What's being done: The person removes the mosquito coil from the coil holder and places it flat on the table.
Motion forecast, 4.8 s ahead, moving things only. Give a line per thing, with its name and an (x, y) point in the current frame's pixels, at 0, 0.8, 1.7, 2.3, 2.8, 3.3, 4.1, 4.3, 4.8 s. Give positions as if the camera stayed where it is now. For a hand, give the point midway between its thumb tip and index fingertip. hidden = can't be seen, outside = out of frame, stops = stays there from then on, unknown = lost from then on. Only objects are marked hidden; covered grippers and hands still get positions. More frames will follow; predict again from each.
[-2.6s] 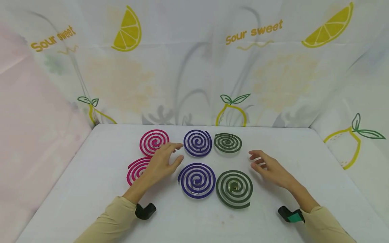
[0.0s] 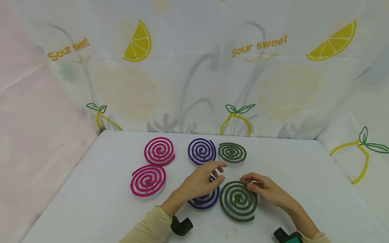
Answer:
green mosquito coil: (239, 200) (239, 200) (239, 191) (240, 191) (241, 189) (238, 182) (239, 177) (239, 177) (243, 175)
left hand: (223, 173) (225, 183) (224, 182) (225, 180) (225, 179) (222, 173) (221, 168) (221, 167) (225, 166)
right hand: (241, 183) (243, 183) (246, 179) (247, 178) (248, 177) (251, 175) (251, 171) (252, 171) (255, 169)

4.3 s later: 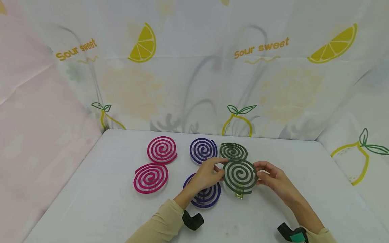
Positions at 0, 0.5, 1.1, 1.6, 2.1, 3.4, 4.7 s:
green mosquito coil: (240, 176) (243, 174) (247, 173) (250, 171) (254, 170) (263, 172) (265, 178)
left hand: (223, 166) (226, 166) (229, 165) (231, 164) (235, 164) (245, 166) (249, 175)
right hand: (252, 171) (255, 168) (259, 167) (262, 165) (265, 165) (272, 166) (274, 170)

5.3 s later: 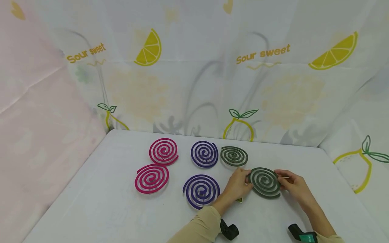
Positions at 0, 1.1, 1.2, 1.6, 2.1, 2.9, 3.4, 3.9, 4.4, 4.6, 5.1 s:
left hand: (248, 179) (249, 179) (249, 179) (249, 180) (249, 180) (251, 180) (254, 178) (244, 166) (230, 160) (225, 156) (218, 150)
right hand: (274, 174) (273, 177) (273, 177) (273, 177) (273, 177) (273, 175) (274, 174) (274, 172) (272, 173) (271, 172) (264, 171)

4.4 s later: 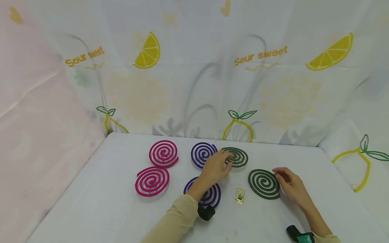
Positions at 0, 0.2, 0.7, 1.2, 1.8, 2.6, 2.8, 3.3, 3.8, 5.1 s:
left hand: (230, 161) (225, 157) (218, 151) (217, 151) (219, 150) (219, 153) (220, 154) (219, 152) stops
right hand: (272, 173) (271, 172) (264, 171) (255, 166) (250, 158) (244, 155) stops

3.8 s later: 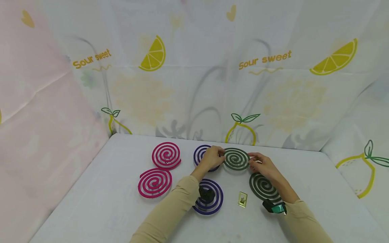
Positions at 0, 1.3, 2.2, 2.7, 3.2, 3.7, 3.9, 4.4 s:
green mosquito coil: (236, 159) (236, 159) (238, 158) (240, 161) (241, 163) (244, 165) (245, 166) (247, 167)
left hand: (222, 155) (222, 154) (223, 153) (225, 155) (226, 156) (227, 159) (229, 160) (232, 162)
right hand: (246, 158) (246, 159) (248, 159) (251, 160) (252, 162) (255, 164) (256, 165) (259, 166)

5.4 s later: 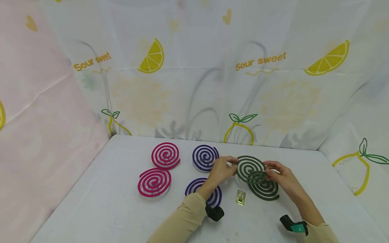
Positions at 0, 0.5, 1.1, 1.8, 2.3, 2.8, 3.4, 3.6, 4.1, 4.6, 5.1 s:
green mosquito coil: (251, 169) (253, 171) (256, 172) (259, 176) (262, 180) (262, 181) stops
left hand: (235, 164) (237, 165) (240, 167) (242, 170) (244, 175) (246, 176) stops
right hand: (262, 166) (264, 167) (267, 169) (269, 172) (270, 175) (272, 176) stops

